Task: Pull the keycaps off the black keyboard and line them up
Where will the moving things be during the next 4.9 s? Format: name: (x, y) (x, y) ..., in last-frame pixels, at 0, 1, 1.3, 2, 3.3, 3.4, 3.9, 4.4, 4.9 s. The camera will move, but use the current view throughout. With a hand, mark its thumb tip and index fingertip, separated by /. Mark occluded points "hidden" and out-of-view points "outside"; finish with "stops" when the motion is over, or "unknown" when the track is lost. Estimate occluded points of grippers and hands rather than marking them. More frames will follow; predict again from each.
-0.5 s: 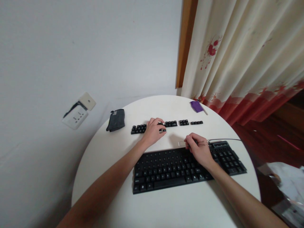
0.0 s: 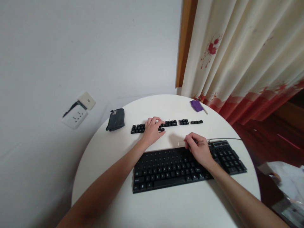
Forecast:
wire keycap puller: (191, 142) (191, 142) (192, 143) (192, 142) (200, 145) (199, 151) (190, 156) (196, 155) (191, 141)
black keycap: hidden hidden hidden hidden hidden hidden (185, 162) (185, 160) (181, 144)
left hand: (164, 131)/(165, 124) (162, 130)/(163, 121) (163, 130)/(162, 121) (161, 130)/(160, 120) (180, 149)/(182, 153) (179, 148)/(182, 152) (179, 148)/(182, 151) (180, 148)/(183, 151) (183, 147)/(184, 144)
right hand: (186, 136)/(185, 144) (187, 135)/(186, 144) (186, 135)/(186, 144) (187, 135)/(186, 144) (191, 138)/(194, 149) (191, 142)/(193, 153) (183, 150)/(187, 161) (188, 145)/(190, 155) (181, 134)/(184, 144)

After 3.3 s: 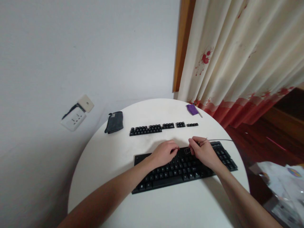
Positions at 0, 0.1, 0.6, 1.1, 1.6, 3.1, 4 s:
wire keycap puller: (196, 146) (195, 151) (187, 156) (192, 155) (188, 141) (192, 140) (191, 141)
black keycap: hidden hidden (182, 161) (182, 160) (179, 145) (163, 133) (163, 131)
left hand: (177, 150)/(179, 154) (177, 149)/(179, 153) (177, 149)/(179, 152) (177, 148)/(180, 151) (180, 147)/(182, 145) (167, 133)/(167, 134) (164, 132)/(165, 123)
right hand: (188, 139)/(190, 149) (188, 143)/(190, 153) (181, 150)/(184, 160) (185, 146)/(187, 155) (179, 135)/(181, 145) (185, 134)/(185, 142) (186, 134)/(185, 143)

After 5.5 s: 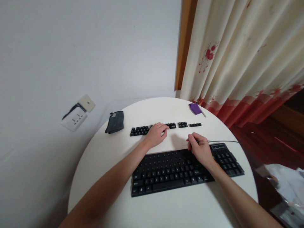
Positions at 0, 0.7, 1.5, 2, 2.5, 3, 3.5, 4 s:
wire keycap puller: (195, 141) (202, 156) (198, 156) (198, 139) (186, 147) (190, 144) (198, 140) (199, 139)
black keycap: hidden (190, 161) (189, 162) (182, 144) (176, 149) (177, 145) (167, 124) (168, 132)
left hand: (166, 130)/(170, 130) (168, 133)/(170, 133) (167, 134)/(171, 134) (180, 139)/(183, 135) (178, 154)/(179, 150) (179, 148)/(179, 146) (168, 125)/(169, 123) (171, 134)/(171, 134)
right hand: (189, 135)/(188, 143) (192, 148)/(194, 158) (189, 149)/(191, 158) (188, 131)/(189, 142) (178, 141)/(182, 152) (183, 138)/(184, 148) (190, 131)/(190, 141) (191, 131)/(190, 139)

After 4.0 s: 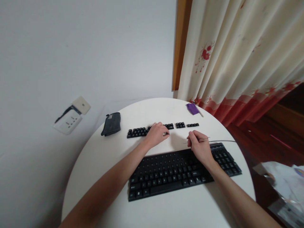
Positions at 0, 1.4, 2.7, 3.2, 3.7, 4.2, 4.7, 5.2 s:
wire keycap puller: (196, 140) (194, 140) (201, 157) (200, 158) (201, 142) (190, 144) (187, 149) (196, 141)
black keycap: hidden hidden (189, 163) (190, 163) (185, 146) (177, 146) (176, 149) (168, 130)
left hand: (169, 135)/(168, 135) (165, 133)/(166, 123) (169, 135)/(172, 135) (169, 135)/(173, 136) (176, 137)/(180, 133) (180, 152)/(181, 146) (180, 158)/(182, 153) (170, 133)/(172, 131)
right hand: (189, 132)/(188, 140) (187, 133)/(187, 142) (191, 150)/(194, 159) (190, 150)/(193, 159) (191, 133)/(192, 144) (182, 138)/(185, 149) (178, 144)/(182, 154) (189, 133)/(189, 143)

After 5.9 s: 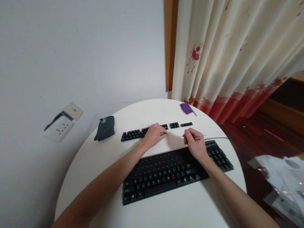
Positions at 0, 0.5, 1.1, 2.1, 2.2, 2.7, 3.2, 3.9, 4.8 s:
wire keycap puller: (192, 138) (192, 138) (191, 137) (199, 135) (203, 135) (199, 153) (193, 157) (195, 145) (188, 146)
black keycap: hidden hidden hidden hidden hidden (188, 161) (188, 161) (182, 150) (179, 149)
left hand: (167, 134)/(168, 135) (166, 135)/(166, 128) (164, 134)/(164, 124) (163, 132)/(164, 124) (163, 130)/(165, 124) (173, 143)/(175, 144) (179, 155)/(181, 158) (182, 154)/(186, 144) (180, 153)/(182, 148)
right hand: (185, 129)/(184, 139) (184, 131)/(184, 139) (184, 131)/(183, 140) (191, 128)/(189, 136) (193, 129)/(193, 138) (191, 147)/(195, 155) (185, 151)/(191, 161) (185, 138)/(188, 148) (181, 140)/(185, 151)

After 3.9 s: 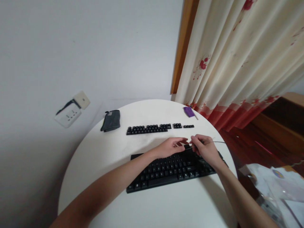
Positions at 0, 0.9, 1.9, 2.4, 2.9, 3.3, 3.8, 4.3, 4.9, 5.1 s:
wire keycap puller: (199, 142) (191, 144) (199, 142) (198, 141) (198, 140) (199, 140) (212, 138) (210, 139) (213, 143) (209, 150)
black keycap: (187, 146) (182, 146) (171, 132) (170, 130) (169, 129) (169, 129) (169, 127) (171, 129) stops
left hand: (187, 150)/(190, 142) (183, 150)/(185, 146) (173, 132)/(174, 132) (171, 131)/(171, 132) (170, 130)/(171, 130) (170, 130)/(171, 128) (172, 129)/(173, 126) (186, 153)/(186, 159) (183, 148)/(184, 152) (182, 148)/(184, 152)
right hand: (191, 136)/(192, 145) (186, 138)/(188, 149) (191, 135)/(190, 143) (191, 134)/(191, 143) (191, 134)/(191, 143) (191, 134)/(191, 143) (206, 128)/(202, 136) (206, 129)/(200, 136) (206, 133)/(204, 143) (203, 142)/(203, 152)

